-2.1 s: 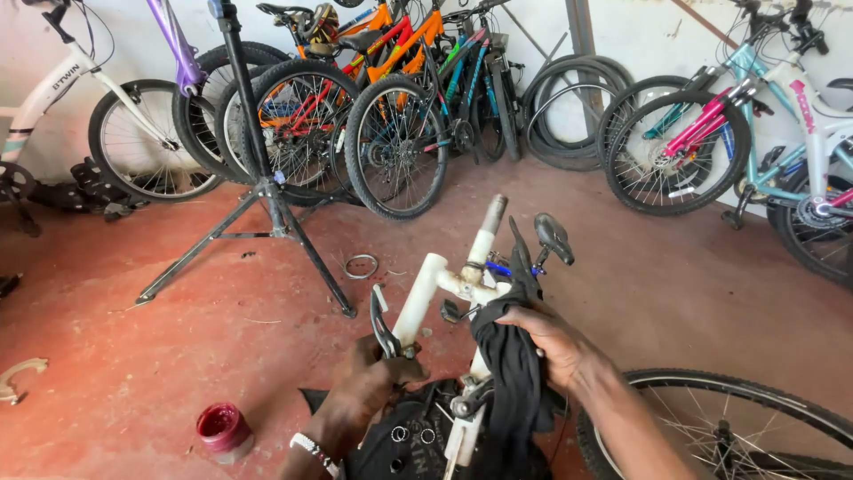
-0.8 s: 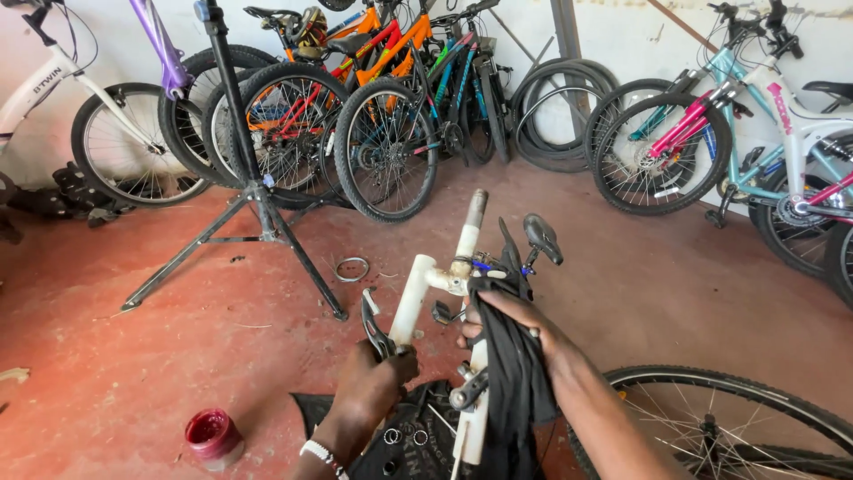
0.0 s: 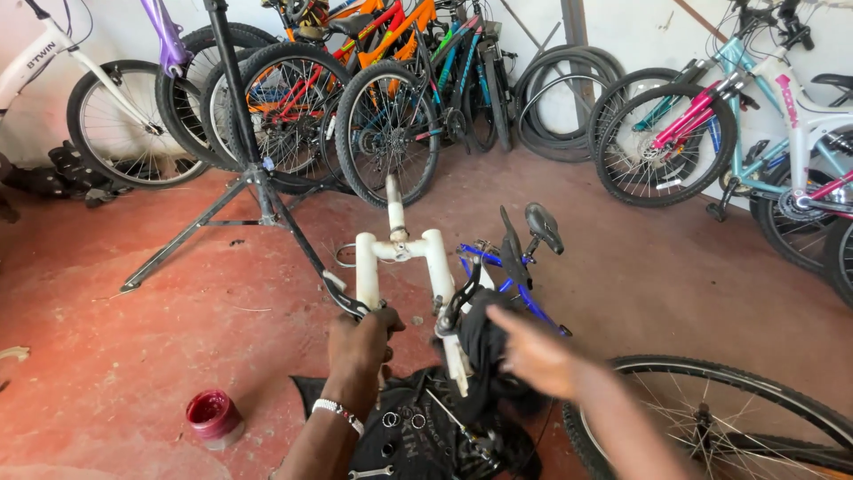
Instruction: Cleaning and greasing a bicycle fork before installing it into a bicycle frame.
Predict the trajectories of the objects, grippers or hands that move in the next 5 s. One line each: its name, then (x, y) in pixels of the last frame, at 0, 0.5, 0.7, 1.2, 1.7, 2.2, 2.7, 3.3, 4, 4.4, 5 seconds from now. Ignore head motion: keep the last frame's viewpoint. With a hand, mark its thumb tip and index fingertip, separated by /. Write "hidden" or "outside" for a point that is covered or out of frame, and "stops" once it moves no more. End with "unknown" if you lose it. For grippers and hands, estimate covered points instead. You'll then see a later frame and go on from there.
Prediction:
white bicycle fork: (401, 259) (400, 266) (416, 268) (362, 271) (366, 255) (373, 280) (381, 268) (368, 266) (370, 274) (379, 266) (375, 267)
black cloth rag: (490, 353) (431, 397) (459, 389) (423, 391) (440, 382) (457, 386) (438, 359) (445, 379) (437, 375) (440, 381) (447, 398)
left hand: (392, 321)/(390, 330) (390, 325)/(392, 336) (398, 328)/(397, 338) (364, 322)/(365, 325) (371, 317)/(372, 319) (377, 332)/(379, 334) (402, 327)/(383, 345) (390, 326)/(368, 338) (397, 331)/(378, 347) (405, 335)/(377, 332) (400, 340)/(375, 336)
right hand: (494, 318)/(477, 322) (447, 278)/(432, 299) (458, 292)/(446, 310) (433, 317)/(430, 327) (446, 315)/(438, 319) (461, 322)/(443, 335) (434, 360)/(442, 345) (438, 342)/(438, 343) (427, 347)/(423, 341) (419, 341)/(431, 349) (440, 321)/(445, 328)

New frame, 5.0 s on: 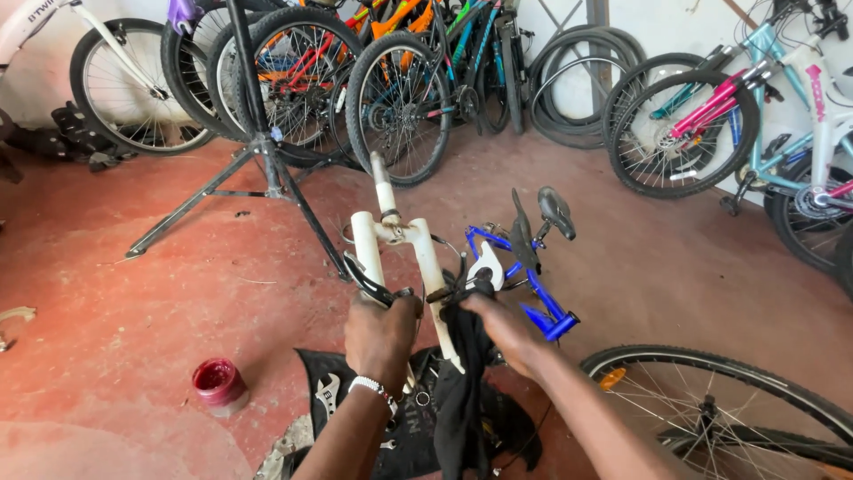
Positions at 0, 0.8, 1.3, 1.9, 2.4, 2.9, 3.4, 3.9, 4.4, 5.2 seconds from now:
white bicycle fork: (395, 240) (410, 232) (407, 231) (380, 234) (366, 246) (364, 253) (373, 265) (363, 255) (387, 253) (453, 258)
black cloth rag: (461, 376) (475, 364) (461, 360) (509, 358) (485, 346) (465, 373) (458, 340) (423, 353) (416, 333) (447, 296)
left hand: (418, 315)/(390, 310) (426, 309)/(409, 310) (416, 304)/(402, 305) (407, 288)/(390, 292) (400, 282)/(383, 294) (405, 285)/(394, 299) (391, 285)/(400, 293) (398, 281)/(411, 286) (414, 288)/(418, 294) (444, 340)/(429, 315)
right hand: (457, 299)/(461, 306) (479, 278)/(488, 282) (462, 302)/(464, 300) (505, 292)/(512, 287) (519, 258)/(513, 281) (467, 313)/(473, 283) (500, 248)/(492, 281) (416, 342)/(418, 344) (417, 349)/(420, 335) (469, 264)/(478, 231)

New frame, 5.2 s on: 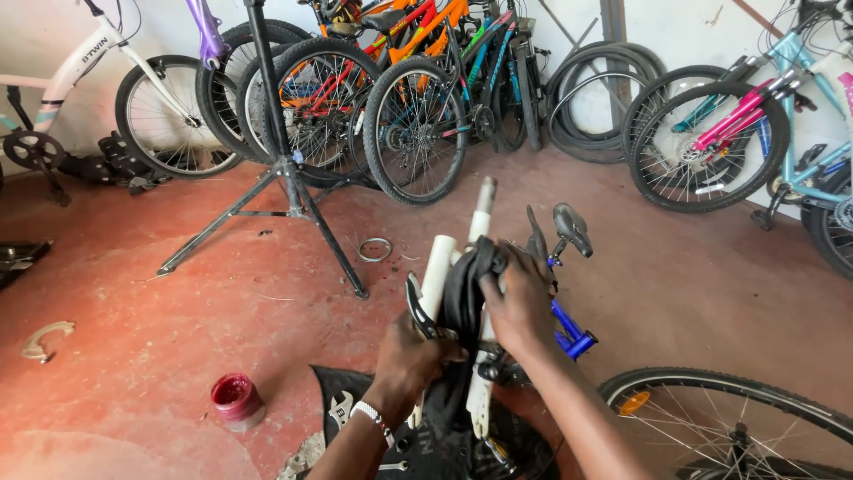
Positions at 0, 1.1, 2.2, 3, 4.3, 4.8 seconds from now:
white bicycle fork: (467, 272) (467, 287) (465, 274) (497, 288) (487, 292) (461, 285)
black cloth rag: (462, 309) (486, 294) (492, 318) (500, 310) (490, 312) (468, 300)
left hand: (458, 354)/(444, 328) (463, 358)/(444, 350) (453, 351)/(437, 338) (460, 376)/(452, 340) (445, 377)/(436, 360) (443, 362)/(427, 347)
right hand: (484, 278)/(492, 245) (518, 264)/(518, 270) (520, 276)/(520, 258) (517, 290)/(506, 286) (513, 303)/(515, 291) (504, 277)/(489, 263)

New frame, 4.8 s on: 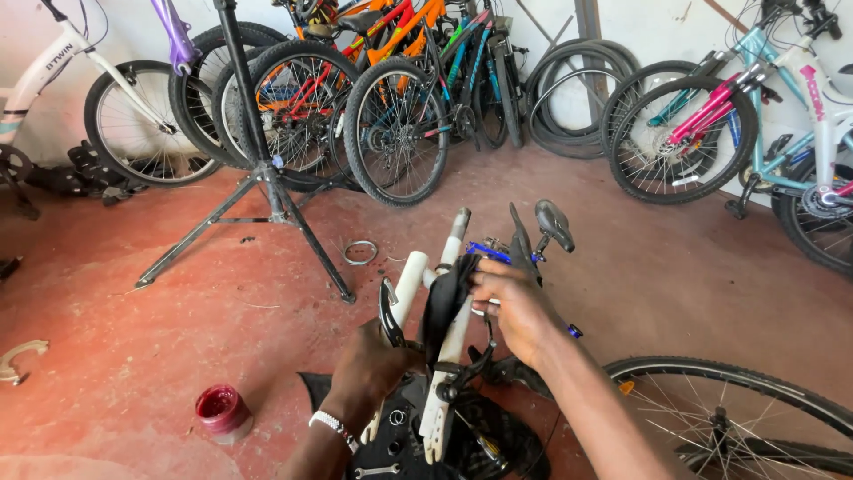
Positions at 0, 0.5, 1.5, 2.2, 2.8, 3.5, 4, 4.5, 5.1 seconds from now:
white bicycle fork: (439, 289) (443, 276) (450, 288) (458, 278) (469, 294) (439, 310) (420, 304) (429, 297) (460, 297)
black cloth rag: (446, 304) (441, 294) (453, 313) (455, 301) (473, 315) (459, 297) (445, 314) (452, 309) (429, 322)
left hand: (422, 368)/(407, 353) (426, 367)/(412, 343) (421, 370)/(410, 369) (432, 366)/(424, 346) (438, 379)/(430, 371) (421, 368)/(391, 354) (403, 370)/(372, 354) (408, 363)/(379, 346) (472, 409)/(451, 344)
right hand: (480, 279)/(466, 267) (448, 281)/(465, 260) (450, 299)/(450, 284) (466, 256)/(489, 292) (485, 270)/(477, 270) (487, 268)/(478, 264) (485, 280)/(476, 265) (505, 267)/(494, 273) (473, 270)/(455, 279)

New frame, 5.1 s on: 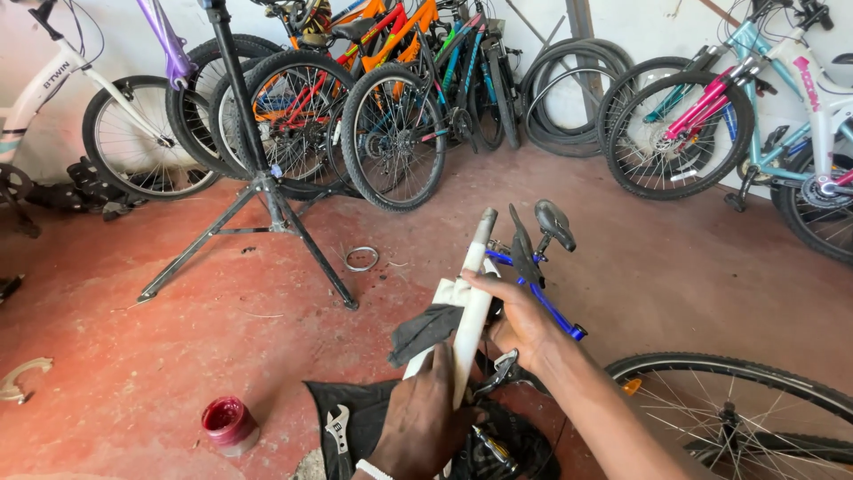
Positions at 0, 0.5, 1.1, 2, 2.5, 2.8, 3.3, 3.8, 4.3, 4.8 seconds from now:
white bicycle fork: (460, 304) (440, 320) (422, 314) (390, 294) (425, 303) (425, 306) (439, 326) (436, 322) (434, 320) (426, 317)
black cloth rag: (429, 331) (426, 372) (419, 406) (477, 341) (462, 347) (462, 338) (462, 365) (458, 375) (455, 369) (462, 316)
left hand: (476, 418)/(453, 352) (427, 333)/(393, 317) (420, 310)/(421, 312) (395, 286)/(392, 300) (428, 316)/(421, 321) (431, 314)/(429, 317) (430, 344)/(432, 333) (430, 340)/(427, 329) (445, 333)/(432, 332) (434, 317)/(427, 332)
right hand: (473, 277)/(455, 286) (471, 322)/(461, 275) (459, 308)/(465, 342) (501, 266)/(493, 273) (446, 301)/(451, 260) (451, 305)/(447, 246) (451, 316)/(442, 302) (444, 300)/(466, 309) (434, 309)/(444, 292) (479, 262)/(477, 250)

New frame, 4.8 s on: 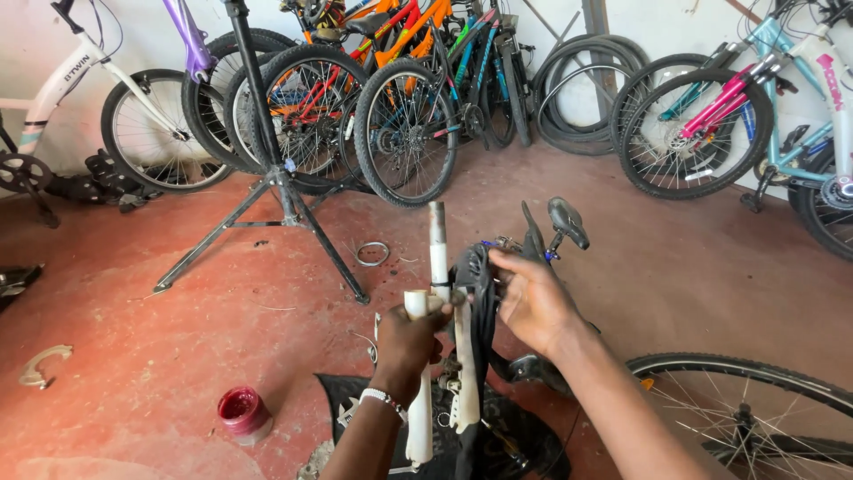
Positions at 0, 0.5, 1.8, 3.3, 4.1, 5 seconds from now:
white bicycle fork: (441, 307) (424, 293) (408, 282) (468, 316) (483, 314) (487, 321)
black cloth rag: (477, 307) (477, 311) (485, 344) (490, 301) (489, 253) (521, 225)
left hand: (450, 307)/(442, 322) (446, 288)/(445, 302) (429, 288)/(417, 298) (458, 341)/(464, 337) (482, 330)/(481, 330) (478, 330)/(475, 331)
right hand: (495, 253)/(493, 242) (503, 260)/(497, 255) (516, 285)/(499, 291) (478, 288)/(483, 306) (487, 240)/(490, 263) (530, 216)/(517, 242)

